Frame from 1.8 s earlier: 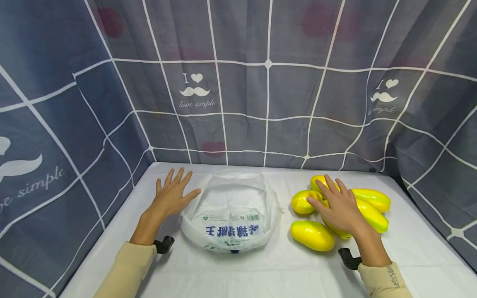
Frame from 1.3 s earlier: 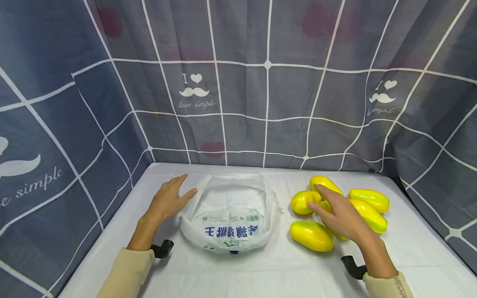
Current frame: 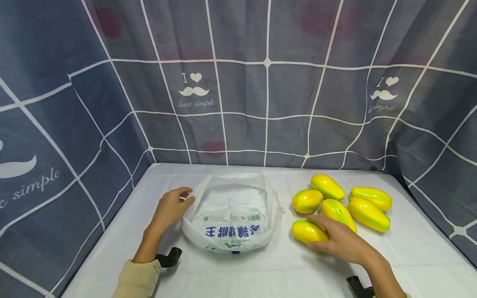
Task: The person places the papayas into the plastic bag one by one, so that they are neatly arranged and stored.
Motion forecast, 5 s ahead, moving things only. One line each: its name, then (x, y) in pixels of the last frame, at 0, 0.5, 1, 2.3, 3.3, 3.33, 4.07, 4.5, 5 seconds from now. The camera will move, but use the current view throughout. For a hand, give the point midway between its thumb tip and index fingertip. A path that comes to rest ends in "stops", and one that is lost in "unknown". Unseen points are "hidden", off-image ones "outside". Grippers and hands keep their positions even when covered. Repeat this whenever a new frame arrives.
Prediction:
yellow-green papaya: (312, 233) (313, 233) (313, 233) (297, 212) (242, 187) (240, 187) (219, 190) stops
right hand: (306, 233) (310, 234) (310, 234) (296, 214) (242, 189) (240, 189) (220, 190) stops

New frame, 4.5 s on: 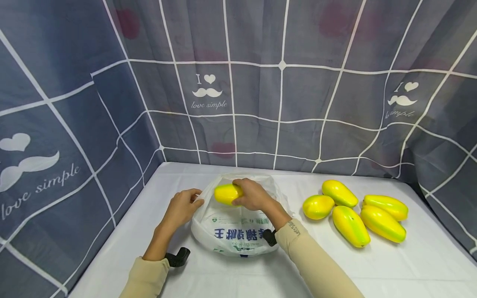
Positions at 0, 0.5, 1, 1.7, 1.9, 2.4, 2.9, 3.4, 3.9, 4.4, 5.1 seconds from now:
right hand: (230, 194) (229, 193) (228, 194) (227, 194) (228, 195) (233, 197) (248, 206) (271, 204) (291, 205) (303, 205) (310, 209)

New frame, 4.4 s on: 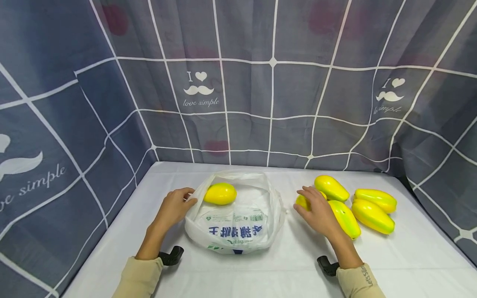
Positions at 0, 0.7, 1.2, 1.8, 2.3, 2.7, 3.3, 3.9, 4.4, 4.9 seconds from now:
yellow-green papaya: (308, 201) (308, 201) (307, 205) (308, 204) (310, 204) (309, 205) (309, 204) (309, 204) (304, 199) (294, 196)
right hand: (296, 201) (302, 205) (303, 203) (302, 202) (306, 204) (309, 205) (310, 205) (311, 205) (305, 199) (294, 195)

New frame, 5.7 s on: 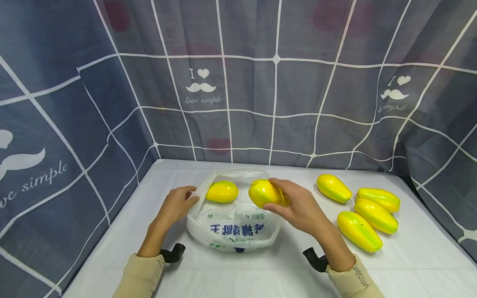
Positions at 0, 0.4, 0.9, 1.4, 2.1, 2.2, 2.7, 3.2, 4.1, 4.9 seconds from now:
yellow-green papaya: (268, 195) (252, 189) (230, 193) (223, 198) (219, 201) (218, 200) (219, 201) stops
right hand: (265, 195) (248, 190) (226, 194) (219, 198) (215, 199) (214, 198) (215, 199) (218, 203) (219, 202) (224, 202)

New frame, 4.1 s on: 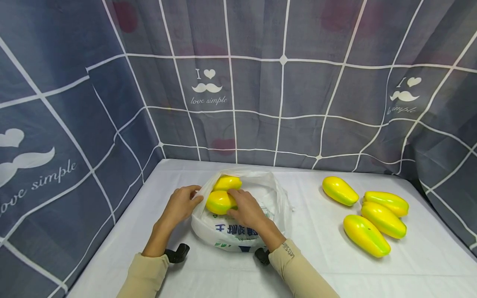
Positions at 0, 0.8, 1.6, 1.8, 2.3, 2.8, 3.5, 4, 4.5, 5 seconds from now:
right hand: (224, 203) (229, 203) (278, 202) (289, 205) (311, 214) (332, 222) (364, 232) (370, 232) stops

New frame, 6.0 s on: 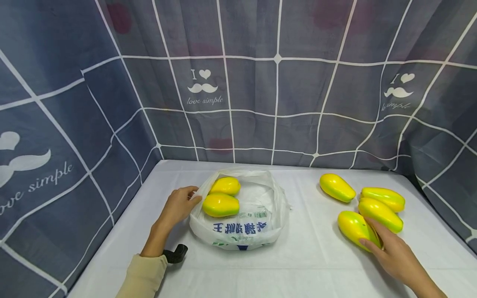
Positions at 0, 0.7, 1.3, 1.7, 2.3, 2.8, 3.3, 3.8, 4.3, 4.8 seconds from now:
yellow-green papaya: (359, 231) (345, 227) (327, 225) (316, 226) (296, 218) (282, 217) (266, 213) (246, 213) (228, 215) (224, 219)
right hand: (363, 229) (349, 229) (332, 227) (319, 227) (301, 220) (288, 219) (271, 216) (250, 215) (232, 217) (226, 220)

